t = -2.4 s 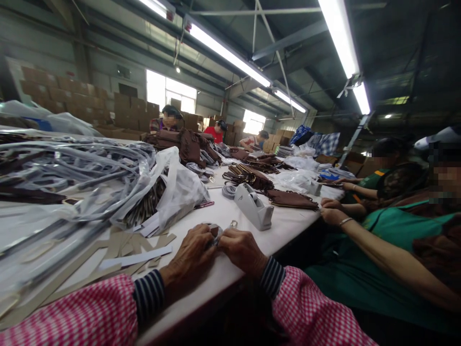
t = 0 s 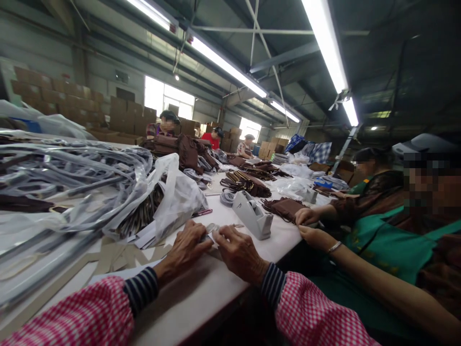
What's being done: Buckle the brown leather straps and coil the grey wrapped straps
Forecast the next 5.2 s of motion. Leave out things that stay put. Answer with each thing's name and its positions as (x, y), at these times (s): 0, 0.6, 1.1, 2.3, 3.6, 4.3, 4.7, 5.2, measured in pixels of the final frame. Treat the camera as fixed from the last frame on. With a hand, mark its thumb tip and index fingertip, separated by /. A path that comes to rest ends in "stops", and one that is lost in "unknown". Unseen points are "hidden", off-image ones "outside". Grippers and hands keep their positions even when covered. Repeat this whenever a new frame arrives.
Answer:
grey wrapped strap: (211, 234) (199, 235) (217, 246) (201, 222) (205, 218) (207, 224) (209, 224) (213, 243)
left hand: (214, 239)/(205, 244) (208, 229)/(205, 237) (217, 254)/(215, 253) (205, 216)/(201, 226) (210, 223)/(206, 231) (213, 230)/(209, 233) (214, 227)/(211, 235) unknown
right hand: (217, 244)/(212, 236) (214, 228)/(209, 226) (270, 236)/(265, 218) (275, 202)/(275, 204) (262, 226)/(272, 236) (212, 226)/(217, 237) (215, 224)/(219, 238) (219, 231)/(220, 239)

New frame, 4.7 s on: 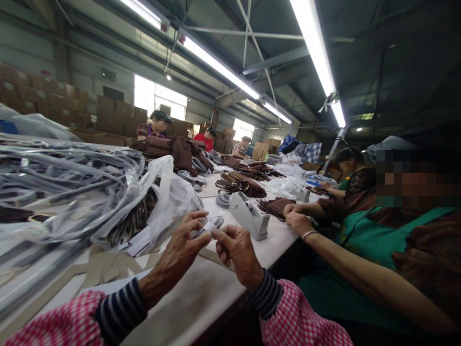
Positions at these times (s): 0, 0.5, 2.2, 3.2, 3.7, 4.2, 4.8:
grey wrapped strap: (207, 228) (211, 247) hidden hidden hidden hidden hidden
grey wrapped strap: hidden hidden (133, 182) (164, 209) (182, 224) (235, 279) (230, 249)
right hand: (213, 228)/(217, 241) (218, 235)/(219, 243) (185, 267)/(189, 276) unknown

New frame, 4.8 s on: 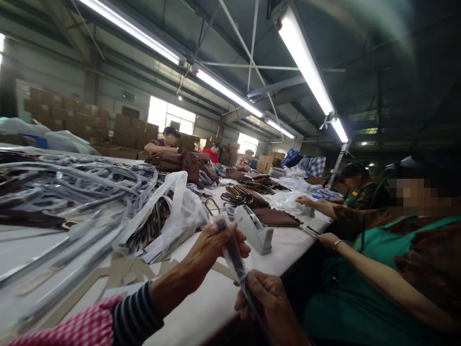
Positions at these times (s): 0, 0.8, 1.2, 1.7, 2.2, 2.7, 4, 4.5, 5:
grey wrapped strap: (235, 258) (236, 215) (229, 241) (261, 250) (254, 261) (251, 280) (233, 244) (222, 226) (242, 239)
left hand: (237, 222)/(243, 240) (201, 185)/(219, 197) (229, 228)/(236, 250) (260, 259)/(261, 271) (274, 240)/(270, 249) (245, 270)/(243, 283) (231, 237)/(230, 244) (224, 206)/(230, 219) (247, 248)/(240, 258)
right hand: (246, 270)/(237, 294) (257, 220)/(257, 231) (250, 221)/(248, 217) (278, 230)/(269, 226) (257, 254)/(248, 273) (256, 299)/(253, 290) (251, 262)/(248, 252) (230, 249)/(221, 268) (250, 238)/(251, 227)

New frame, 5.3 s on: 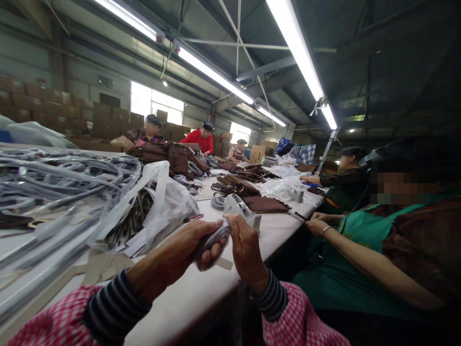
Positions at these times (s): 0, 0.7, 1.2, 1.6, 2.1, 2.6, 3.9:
grey wrapped strap: (215, 240) (196, 202) (186, 195) (210, 208) (221, 248) (207, 277) (204, 261)
left hand: (226, 219)/(222, 242) (191, 181)/(205, 194) (179, 175)/(191, 181) (220, 222)/(217, 226) (233, 261)/(220, 266) (201, 301)/(198, 298) (195, 277)/(203, 279)
right hand: (231, 218)/(220, 221) (221, 240)/(214, 254) (194, 237)/(197, 226) (219, 253)/(200, 270) (249, 255)/(248, 256) (223, 277)/(210, 272) (200, 283)/(201, 271)

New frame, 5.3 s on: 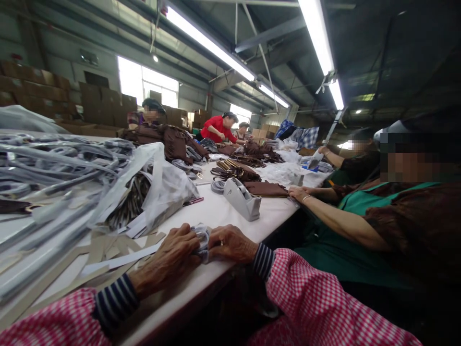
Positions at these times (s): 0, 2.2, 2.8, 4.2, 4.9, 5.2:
grey wrapped strap: (202, 242) (183, 190) (201, 200) (210, 233) (205, 229) (210, 231)
tan paper strip: hidden (219, 202) (216, 211) hidden hidden hidden
left hand: (198, 253)/(202, 256) (188, 181)/(184, 186) (203, 193)/(204, 201) (212, 238)/(210, 235) (210, 238)/(212, 239) (207, 237)/(211, 234)
right hand: (205, 257)/(207, 255) (222, 206)/(222, 213) (211, 210)/(214, 218) (214, 238)/(214, 238) (209, 239)/(213, 235) (209, 233)/(207, 234)

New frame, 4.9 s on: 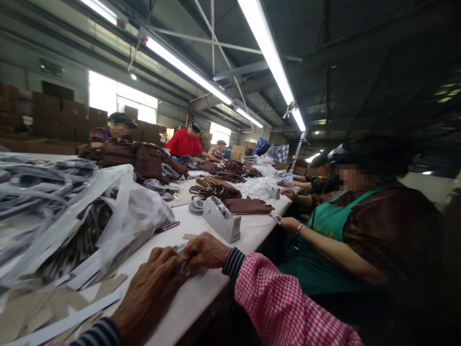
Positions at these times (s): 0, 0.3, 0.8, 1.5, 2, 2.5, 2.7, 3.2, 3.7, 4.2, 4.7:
grey wrapped strap: (181, 259) (188, 261) (180, 260) (168, 254) (175, 255) (176, 245) (173, 241) (165, 239) (167, 237) (174, 244) (180, 244)
left hand: (187, 271)/(189, 271) (184, 270)/(189, 264) (186, 272)/(185, 273) (178, 244)/(171, 258) (182, 249)/(179, 260) (171, 251)/(170, 251) (170, 249)/(167, 253) (165, 241)/(162, 244) (166, 239)/(167, 243) (172, 247)/(172, 250) (172, 238)/(172, 250)
right hand: (186, 271)/(191, 266) (186, 265)/(184, 266) (190, 262)/(186, 261) (178, 252)/(176, 246) (180, 257)/(177, 249) (238, 211)/(240, 215) (237, 213)/(238, 215) (244, 220)/(244, 224) (220, 242)/(227, 247) (175, 243)/(183, 253) (178, 240)/(181, 255)

